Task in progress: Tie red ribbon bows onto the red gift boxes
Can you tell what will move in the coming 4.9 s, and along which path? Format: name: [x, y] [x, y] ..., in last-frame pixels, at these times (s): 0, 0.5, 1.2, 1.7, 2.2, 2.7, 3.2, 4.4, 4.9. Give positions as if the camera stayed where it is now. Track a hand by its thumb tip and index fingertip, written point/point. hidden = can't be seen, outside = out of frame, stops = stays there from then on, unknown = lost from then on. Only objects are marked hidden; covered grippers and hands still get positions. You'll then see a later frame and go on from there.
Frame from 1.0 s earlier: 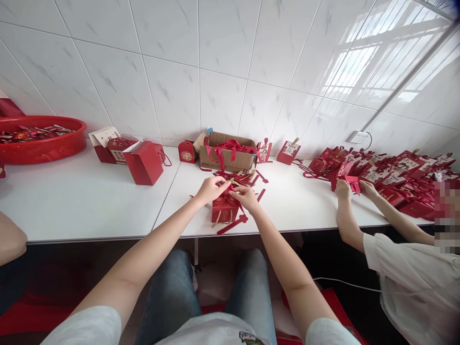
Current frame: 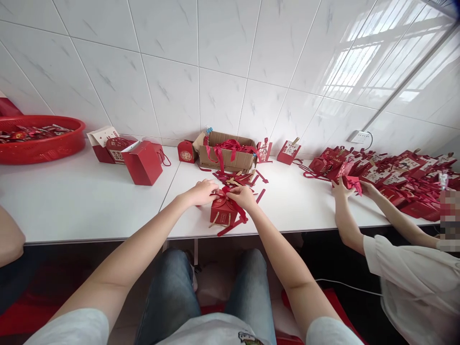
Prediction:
left hand: [220, 196]/[217, 197] [237, 187]/[238, 187] [227, 191]/[223, 192] [227, 196]/[225, 192] [225, 195]/[226, 192] [224, 193]/[223, 190] [224, 198]/[224, 199] [220, 196]/[222, 199] [218, 198]/[219, 198]
right hand: [227, 194]/[226, 198] [222, 196]/[229, 203] [226, 193]/[230, 190] [227, 192]/[228, 194] [225, 196]/[226, 197] [226, 192]/[225, 201] [228, 197]/[224, 202] [226, 194]/[222, 194] [237, 199]/[223, 195]

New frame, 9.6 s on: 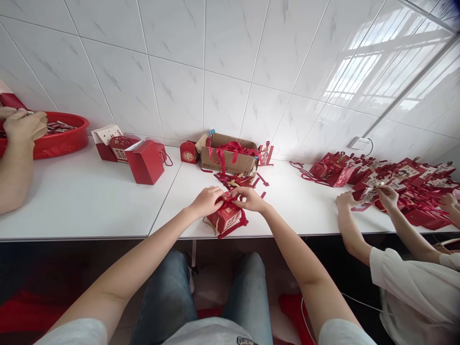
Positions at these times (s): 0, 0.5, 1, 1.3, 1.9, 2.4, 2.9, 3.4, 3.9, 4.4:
red gift box with cord handle: [224, 217] [224, 216] [224, 217] [223, 217] [223, 218] [223, 217] [223, 217] [225, 216] [217, 207] [217, 208]
red satin ribbon: [227, 197] [228, 197] [227, 198] [227, 198] [226, 199] [224, 199] [223, 199] [226, 199] [219, 196] [217, 194]
left hand: [222, 200]/[223, 201] [221, 199]/[222, 200] [220, 198]/[224, 198] [220, 198]/[223, 198] [218, 197]/[221, 200] [215, 197]/[219, 201] [214, 196]/[217, 201] [215, 195]/[217, 200] [213, 186]/[216, 180] [214, 195]/[204, 202]
right hand: [235, 202]/[233, 199] [235, 200]/[233, 199] [234, 200]/[233, 200] [233, 199]/[237, 205] [229, 201]/[240, 206] [227, 199]/[241, 206] [228, 201]/[243, 208] [231, 199]/[244, 208] [238, 185]/[237, 192] [216, 186]/[220, 191]

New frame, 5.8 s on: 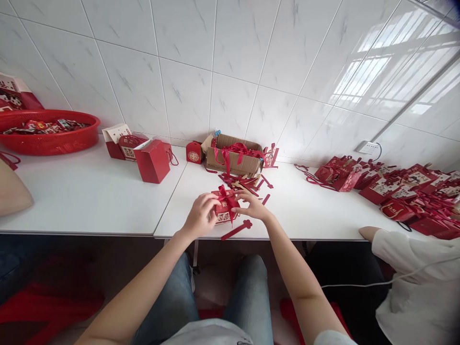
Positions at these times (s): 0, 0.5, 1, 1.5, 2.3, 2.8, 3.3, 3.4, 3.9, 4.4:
left hand: [217, 211]/[219, 205] [233, 213]/[233, 207] [220, 208]/[224, 205] [219, 205]/[223, 206] [211, 210]/[210, 210] [216, 200]/[212, 206] [209, 205]/[206, 212] [208, 206]/[206, 213] stops
right hand: [233, 209]/[235, 204] [236, 196]/[235, 194] [237, 198]/[230, 189] [234, 197]/[227, 192] [234, 195]/[232, 194] [233, 194]/[232, 194] [233, 193]/[234, 194] [233, 193]/[234, 194] [232, 192]/[233, 194] [229, 191]/[231, 193]

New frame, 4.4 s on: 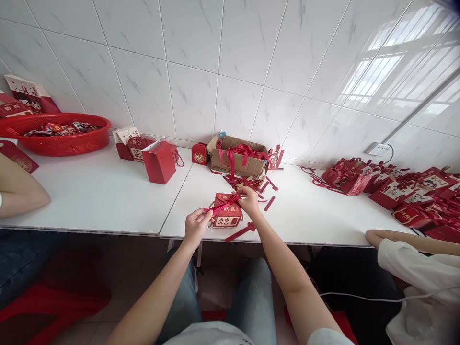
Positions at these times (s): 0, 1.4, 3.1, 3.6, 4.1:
red gift box with cord handle: [227, 211] [234, 209] [233, 213] [238, 217] hidden
red satin ribbon: [229, 201] [235, 199] [236, 200] [242, 208] hidden
left hand: [212, 210]/[212, 217] [232, 215]/[227, 192] [228, 197]/[228, 190] unknown
right hand: [233, 193]/[235, 195] [244, 199]/[239, 194] [250, 205]/[249, 196] [261, 209]/[256, 203] [255, 221]/[252, 223]

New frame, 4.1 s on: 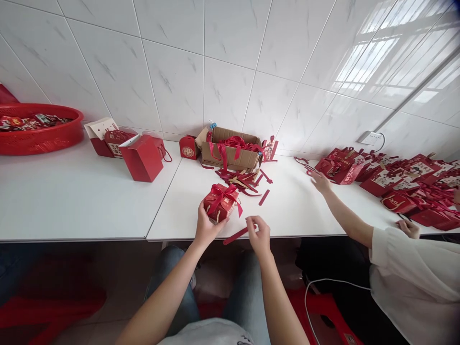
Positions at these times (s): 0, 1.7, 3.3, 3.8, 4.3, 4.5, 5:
red gift box with cord handle: hidden [287, 202] [286, 177] stops
red satin ribbon: hidden [290, 193] [290, 170] stops
green bottle with steel lid: hidden hidden hidden hidden outside [169, 263] [227, 230]
right hand: [249, 217]/[246, 219] [277, 208]/[296, 209] [265, 212]/[272, 208] [265, 213]/[272, 209] [197, 247]/[207, 213] [160, 316]/[159, 243] [209, 249]/[222, 222]

